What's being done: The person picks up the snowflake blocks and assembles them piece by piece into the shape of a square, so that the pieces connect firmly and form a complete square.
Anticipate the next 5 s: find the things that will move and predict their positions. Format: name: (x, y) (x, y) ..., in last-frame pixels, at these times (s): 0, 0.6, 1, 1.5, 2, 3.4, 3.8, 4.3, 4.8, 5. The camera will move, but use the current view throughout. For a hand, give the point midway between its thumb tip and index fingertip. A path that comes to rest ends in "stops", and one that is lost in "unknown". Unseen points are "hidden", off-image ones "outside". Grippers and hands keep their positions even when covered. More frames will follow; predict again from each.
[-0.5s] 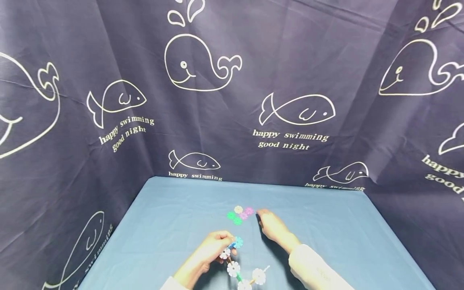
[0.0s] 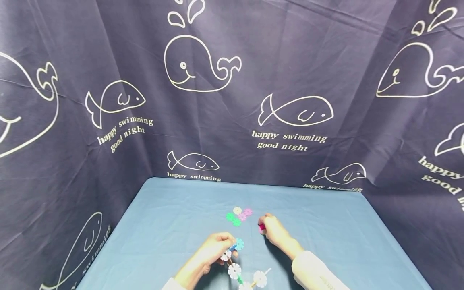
multicolored snowflake block assembly: (241, 270) (239, 266) (239, 265) (239, 265) (239, 269) (229, 266) (231, 270) stops
pink snowflake block: (262, 227) (246, 232) (244, 235) (244, 237) (244, 241) (234, 237) (237, 239) stops
green snowflake block: (236, 222) (236, 222) (236, 222) (236, 222) (236, 222) hidden (249, 243) (246, 237) stops
right hand: (267, 231) (251, 232) (250, 236) (249, 237) (249, 240) (246, 239) (253, 247) (251, 234) (248, 235) (247, 236)

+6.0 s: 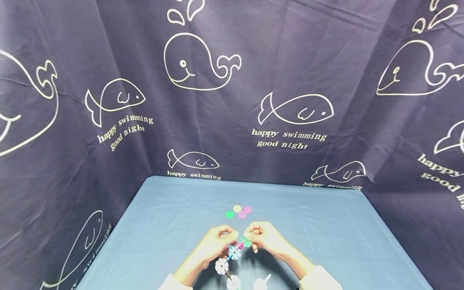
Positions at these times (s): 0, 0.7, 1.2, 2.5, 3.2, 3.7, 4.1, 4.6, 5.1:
pink snowflake block: (241, 246) (227, 241) (227, 241) (230, 241) (228, 242) (229, 241) (230, 240) (231, 241) (233, 243)
green snowflake block: (247, 242) (233, 234) (233, 234) (236, 234) (234, 235) (236, 234) (235, 233) (237, 233) (237, 236)
pink snowflake block: (242, 214) (243, 215) (242, 233) (236, 252) (241, 250) (246, 237) stops
pink snowflake block: (247, 209) (247, 210) (252, 226) hidden (244, 240) hidden hidden hidden hidden
right hand: (248, 238) (252, 219) (251, 236) (249, 250) (246, 255) (251, 237) (250, 240) stops

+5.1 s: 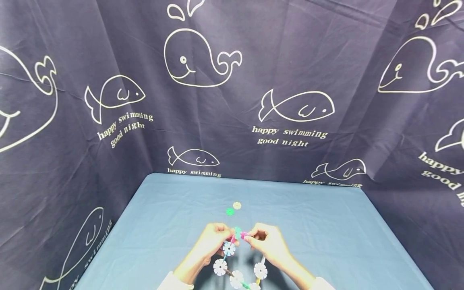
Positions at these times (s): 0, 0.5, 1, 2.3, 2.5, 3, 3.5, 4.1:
multicolored snowflake block assembly: (237, 265) (239, 268) (213, 266) (239, 261) (238, 261) (243, 262) stops
pink snowflake block: (233, 240) (233, 242) (203, 244) (227, 239) (226, 239) (228, 241) stops
green snowflake block: (237, 233) (236, 235) (206, 236) (230, 231) (229, 231) (230, 232) stops
pink snowflake block: (244, 235) (242, 236) (214, 237) (239, 233) stops
left hand: (239, 236) (240, 238) (211, 239) (235, 233) (234, 234) (234, 236) stops

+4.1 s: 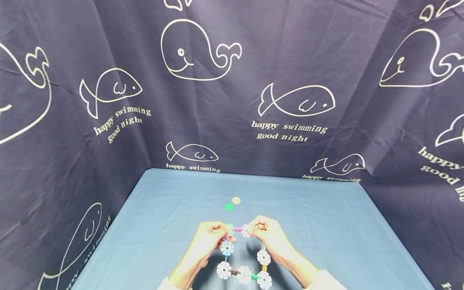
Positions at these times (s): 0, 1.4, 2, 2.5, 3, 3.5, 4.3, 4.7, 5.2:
multicolored snowflake block assembly: (244, 258) (228, 257) (225, 256) (230, 259) (233, 258) (232, 260) (229, 255) stops
pink snowflake block: (228, 238) (210, 246) (206, 245) (212, 248) (215, 248) (214, 249) (210, 247) stops
green snowflake block: (231, 230) (210, 238) (205, 238) (212, 240) (216, 240) (215, 241) (211, 240) stops
pink snowflake block: (238, 230) (216, 233) (212, 233) (218, 235) (222, 236) (221, 237) (216, 235) stops
pink snowflake block: (246, 230) (224, 231) (219, 229) (226, 232) (229, 232) (229, 236) (224, 233) stops
green snowflake block: (229, 207) (229, 207) (232, 216) (248, 231) (240, 228) (238, 232) (234, 227) stops
pale yellow snowflake block: (236, 201) (236, 201) (236, 201) (236, 201) (236, 201) (236, 201) (236, 201) (236, 200) (247, 225)
left hand: (235, 232) (226, 231) (222, 228) (229, 231) (233, 233) (234, 234) (231, 230) stops
right hand: (253, 233) (247, 212) (238, 221) (253, 233) (247, 229) (245, 233) (254, 215) (241, 204) (250, 226)

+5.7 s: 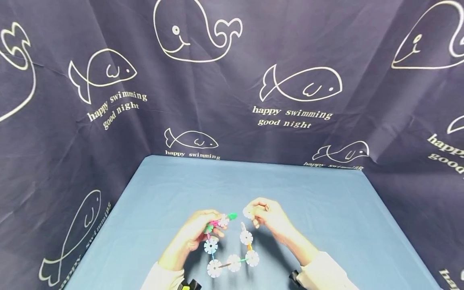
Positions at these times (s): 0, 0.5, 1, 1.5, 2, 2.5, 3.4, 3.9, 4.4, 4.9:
multicolored snowflake block assembly: (229, 244) (230, 244) (232, 243) (232, 242) (231, 243) (234, 238) (236, 245) (237, 247) (238, 251) (246, 243)
pink snowflake block: (209, 237) (210, 236) (212, 236) (214, 235) (214, 235) (215, 235) (218, 248) (219, 252) (220, 257) (234, 257)
green snowflake block: (209, 229) (210, 228) (213, 228) (216, 227) (215, 227) (214, 227) (213, 242) (214, 245) (215, 251) (225, 253)
pink snowflake block: (215, 223) (216, 223) (219, 223) (221, 223) (222, 224) (219, 222) hidden hidden (221, 241) (228, 243)
pink snowflake block: (223, 221) (225, 220) (227, 220) (229, 221) (229, 221) (226, 218) (226, 228) (226, 230) (227, 234) (231, 234)
pale yellow snowflake block: (249, 212) (245, 214) (245, 214) (246, 215) (246, 218) (241, 207) (238, 214) stops
left hand: (228, 220) (230, 220) (232, 220) (234, 218) (234, 219) (229, 217) (239, 215) (239, 219) stops
right hand: (252, 212) (249, 212) (250, 213) (249, 214) (249, 216) (250, 219) (250, 228) (250, 228) (248, 231) (250, 218)

